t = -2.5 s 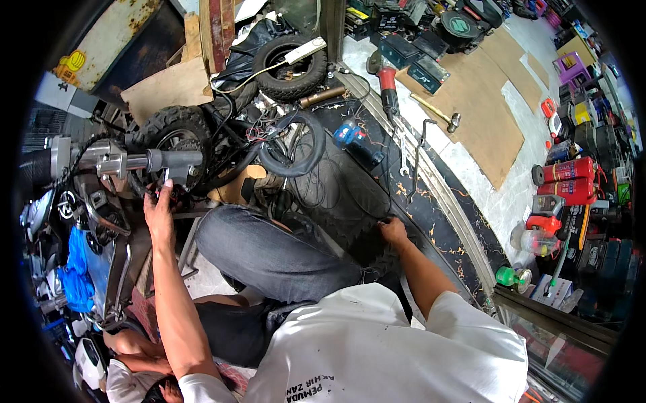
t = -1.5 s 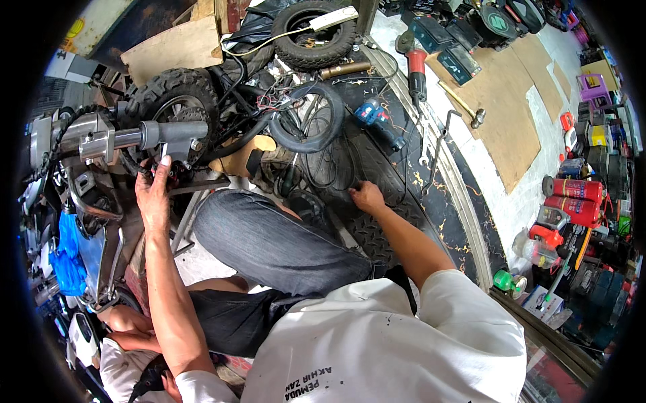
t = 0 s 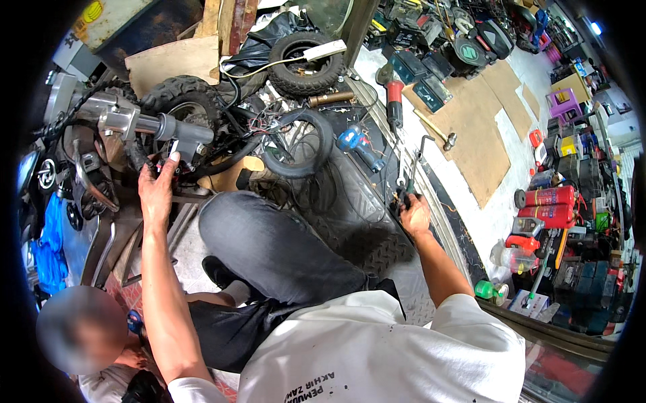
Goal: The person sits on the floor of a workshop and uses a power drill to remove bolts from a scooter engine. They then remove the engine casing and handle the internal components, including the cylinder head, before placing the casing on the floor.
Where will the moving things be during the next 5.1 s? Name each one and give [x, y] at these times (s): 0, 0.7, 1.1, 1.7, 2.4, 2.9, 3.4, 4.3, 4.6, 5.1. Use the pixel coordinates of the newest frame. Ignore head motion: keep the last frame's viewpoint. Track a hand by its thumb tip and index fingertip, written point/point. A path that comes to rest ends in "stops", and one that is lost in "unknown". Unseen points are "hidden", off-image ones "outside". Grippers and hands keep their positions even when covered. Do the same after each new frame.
blue cordless impact driver: [357, 145] [361, 143] [398, 77] [407, 146] [287, 217] [291, 219] [295, 202] [281, 220] [291, 208] [285, 210]
red brake caliper: hidden [177, 173] [183, 154] [184, 153] [178, 157] stops
left hand: [174, 154]/[165, 156] [194, 181]/[169, 158] [196, 163]/[174, 154] [197, 158]/[172, 146] [185, 158]/[171, 151] [183, 156]/[167, 152] [181, 158]/[168, 151] [186, 164]/[172, 153] [189, 170]/[170, 152] [185, 171]/[169, 150]
right hand: [403, 206]/[408, 194] [370, 155]/[375, 137] [402, 92]/[414, 85] [376, 111]/[348, 90] [272, 231]/[274, 221] [271, 231]/[275, 226] [279, 219]/[281, 209] [273, 222]/[270, 212] [276, 220]/[279, 211] [272, 222]/[283, 222]

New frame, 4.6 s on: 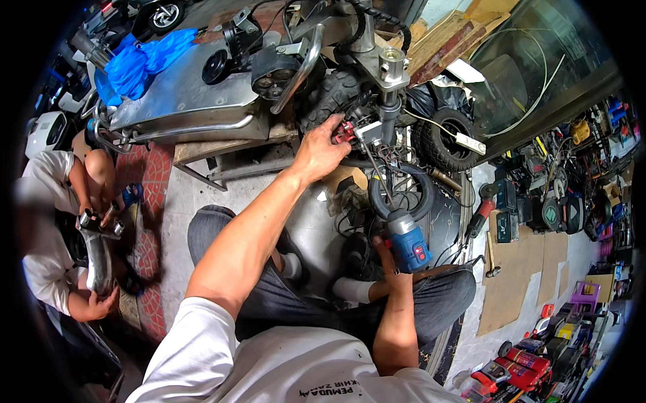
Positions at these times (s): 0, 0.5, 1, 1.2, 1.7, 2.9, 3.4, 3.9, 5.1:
blue cordless impact driver: [407, 242] [406, 241] [406, 241] [406, 242] [394, 244] [411, 232] [409, 234] [403, 238] [399, 238]
red brake caliper: [345, 131] [346, 130] [345, 130] [345, 130] [350, 130] [359, 125] [360, 128] [356, 129] [351, 131]
left hand: [347, 145]/[337, 116] [344, 143]/[340, 114] [346, 143]/[339, 114] [347, 144]/[339, 115] [361, 154]/[340, 110] [362, 156]/[344, 118] [364, 149]/[345, 116] stops

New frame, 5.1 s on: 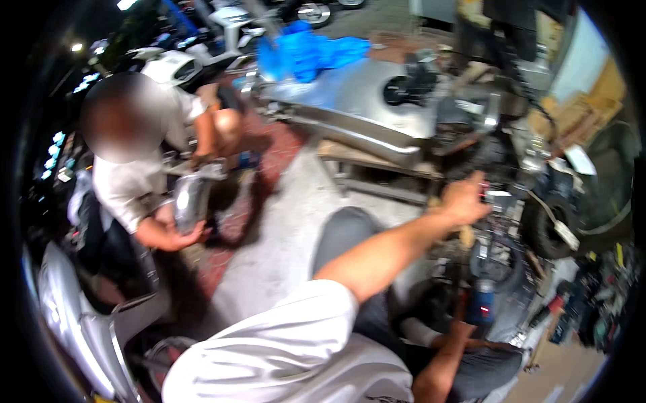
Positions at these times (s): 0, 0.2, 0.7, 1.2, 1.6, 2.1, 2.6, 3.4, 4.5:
blue cordless impact driver: [481, 301] [485, 301] [485, 303] [482, 302] [479, 302] [478, 301] [484, 301] [486, 299] [540, 355]
red brake caliper: [483, 190] [486, 192] [487, 192] [479, 188] [478, 186] [477, 186] [479, 187] [475, 183] [469, 180]
left hand: [486, 207]/[476, 178] [489, 207]/[480, 180] [490, 207]/[480, 177] [476, 202]/[474, 170] [475, 201]/[473, 170] [476, 200]/[475, 169] [477, 202]/[473, 168] [477, 200]/[474, 169] [482, 198]/[471, 171]
right hand: [459, 295]/[463, 291] [467, 293]/[473, 285] [467, 295]/[473, 289] [461, 292]/[464, 291] [461, 291]/[464, 294] [460, 290]/[462, 293] [462, 290]/[465, 293] [465, 290]/[470, 291] [527, 327]/[540, 324]

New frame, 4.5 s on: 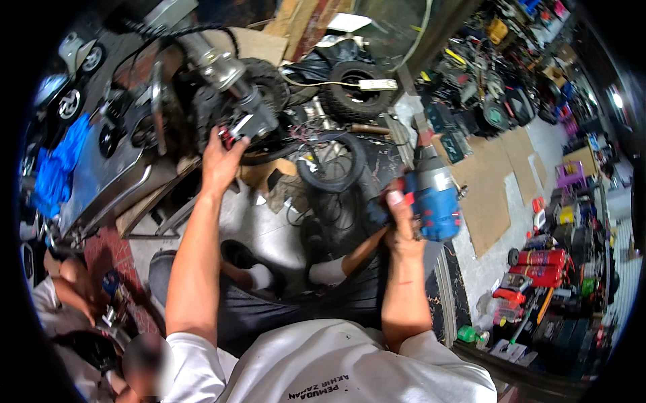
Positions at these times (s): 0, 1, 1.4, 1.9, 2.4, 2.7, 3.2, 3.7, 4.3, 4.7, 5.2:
blue cordless impact driver: [432, 201] [391, 168] hidden hidden hidden [380, 171] [380, 171] [380, 171] hidden hidden hidden
knobby scooter front wheel: [240, 109] [240, 109] [240, 109] [232, 107] [264, 109] [265, 104] [233, 111] [269, 106] [258, 105] [257, 112] [237, 116]
left hand: [246, 139]/[224, 127] [190, 171]/[174, 153] [152, 146]/[130, 129] [149, 163]/[125, 147] [152, 155]/[134, 148] [153, 161]/[136, 151] [155, 162]/[138, 148] [161, 155]/[145, 142] [163, 157]/[150, 150] [164, 152]/[151, 140] [156, 154]/[146, 146]
right hand: [388, 194]/[401, 178] [389, 147]/[400, 141] [256, 76]/[262, 46] [253, 101]/[268, 60] [324, 152]/[329, 136] [325, 80]/[335, 90] [260, 86]/[245, 58] [349, 128]/[358, 132] [272, 60]/[272, 50] [267, 56]/[273, 41] [250, 59]/[268, 55]

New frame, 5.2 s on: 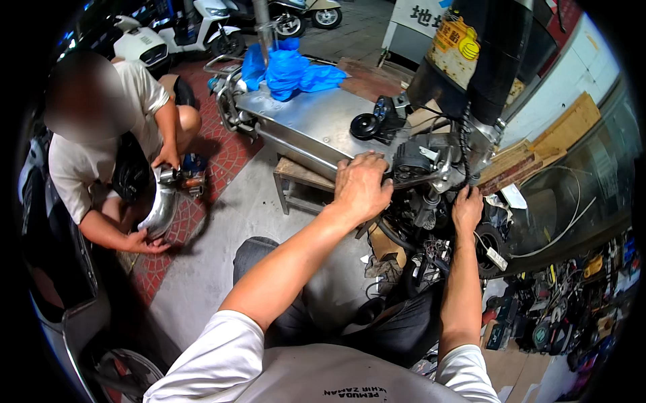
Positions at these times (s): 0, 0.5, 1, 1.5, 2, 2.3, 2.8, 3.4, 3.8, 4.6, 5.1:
knobby scooter front wheel: [426, 207] [426, 200] [435, 203] [430, 207] [422, 208] [422, 210] [425, 209] [432, 210] [427, 212] [429, 212] [433, 218]
round black horn: [364, 126] [366, 122] [372, 143] [373, 144] [374, 146] [375, 147] [377, 146] [377, 145] [379, 145] [368, 148] [368, 148]
left hand: [388, 182]/[384, 166] [366, 137]/[361, 107] [379, 127]/[375, 136] [378, 125]/[376, 140] [373, 126]/[376, 143] [373, 128]/[377, 143] [374, 129]/[377, 143] [371, 125]/[379, 144] [374, 125]/[379, 138] [270, 132]/[244, 130] [224, 168]/[210, 176]
right hand: [464, 183]/[470, 189] [458, 181]/[465, 188] [476, 192]/[478, 188] [472, 189]/[470, 176] [461, 203]/[458, 198] [461, 202]/[457, 200] [467, 202]/[464, 197] [479, 197]/[482, 188] [471, 198]/[475, 194] stops

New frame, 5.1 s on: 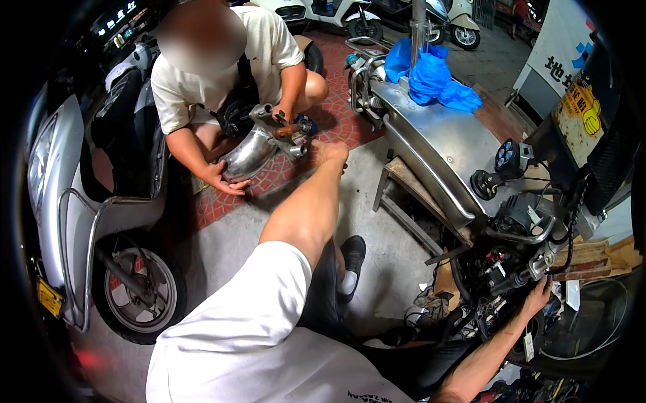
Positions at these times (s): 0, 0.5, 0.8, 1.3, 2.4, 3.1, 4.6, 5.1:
left hand: [336, 142]/[319, 144] [473, 164]/[465, 161] [466, 156]/[461, 154] [468, 162]/[465, 159] [469, 163]/[466, 160] [469, 163]/[465, 159] [493, 159]/[482, 155] [492, 191]/[481, 172]
right hand: [544, 271]/[547, 267] [543, 276]/[545, 272] [544, 275]/[546, 273] [543, 277]/[547, 273] [539, 282]/[546, 272] [540, 280]/[547, 272] [549, 285]/[558, 276] [543, 286]/[552, 275]

